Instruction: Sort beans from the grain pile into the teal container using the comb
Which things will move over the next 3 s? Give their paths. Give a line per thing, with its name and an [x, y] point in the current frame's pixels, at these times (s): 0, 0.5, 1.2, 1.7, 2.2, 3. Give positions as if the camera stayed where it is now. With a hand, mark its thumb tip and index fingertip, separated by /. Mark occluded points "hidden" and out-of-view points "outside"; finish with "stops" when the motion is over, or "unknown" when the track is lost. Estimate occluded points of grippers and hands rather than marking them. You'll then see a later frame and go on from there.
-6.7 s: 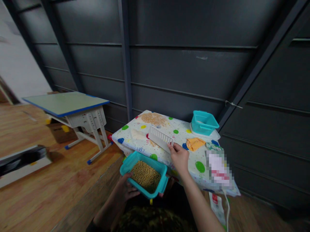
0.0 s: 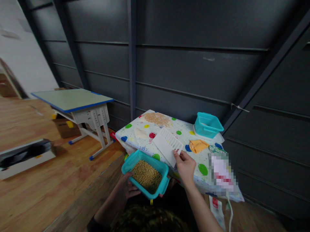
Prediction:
white slotted plastic comb: [167, 146] [173, 141] [168, 134] [165, 135] [163, 135] [166, 147]
right hand: [174, 150]/[173, 150] [181, 144]/[179, 147] [174, 138]/[172, 141] [172, 136]/[176, 146] [173, 136]/[176, 143] [178, 149]/[178, 156]

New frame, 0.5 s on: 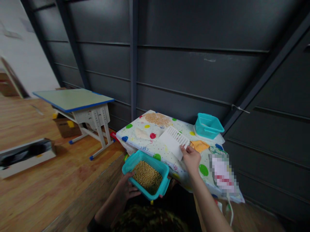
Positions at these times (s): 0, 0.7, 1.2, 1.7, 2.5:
white slotted plastic comb: [174, 142] [168, 135] [165, 135] [163, 136] [167, 147]
right hand: [181, 144]/[180, 148] [174, 139]/[173, 141] [173, 137]/[177, 146] [174, 137]/[176, 143] [178, 150]/[179, 157]

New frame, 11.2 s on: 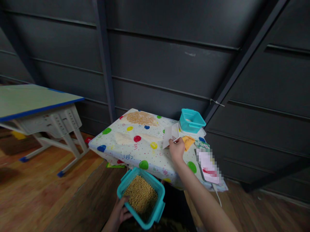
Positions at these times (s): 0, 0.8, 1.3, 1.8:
white slotted plastic comb: [170, 135] [173, 135] [166, 136] [155, 135]
right hand: [171, 140]/[174, 142] [176, 141]/[181, 132] [170, 140]/[174, 131] [158, 139]/[162, 130]

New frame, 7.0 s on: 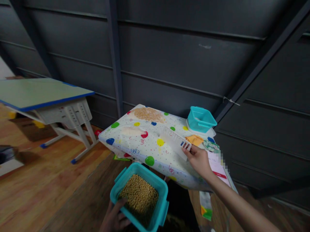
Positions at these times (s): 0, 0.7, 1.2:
white slotted plastic comb: [175, 142] [164, 158] [166, 149]
right hand: [183, 147]/[183, 151] [176, 164]/[180, 175] [175, 154]/[177, 157]

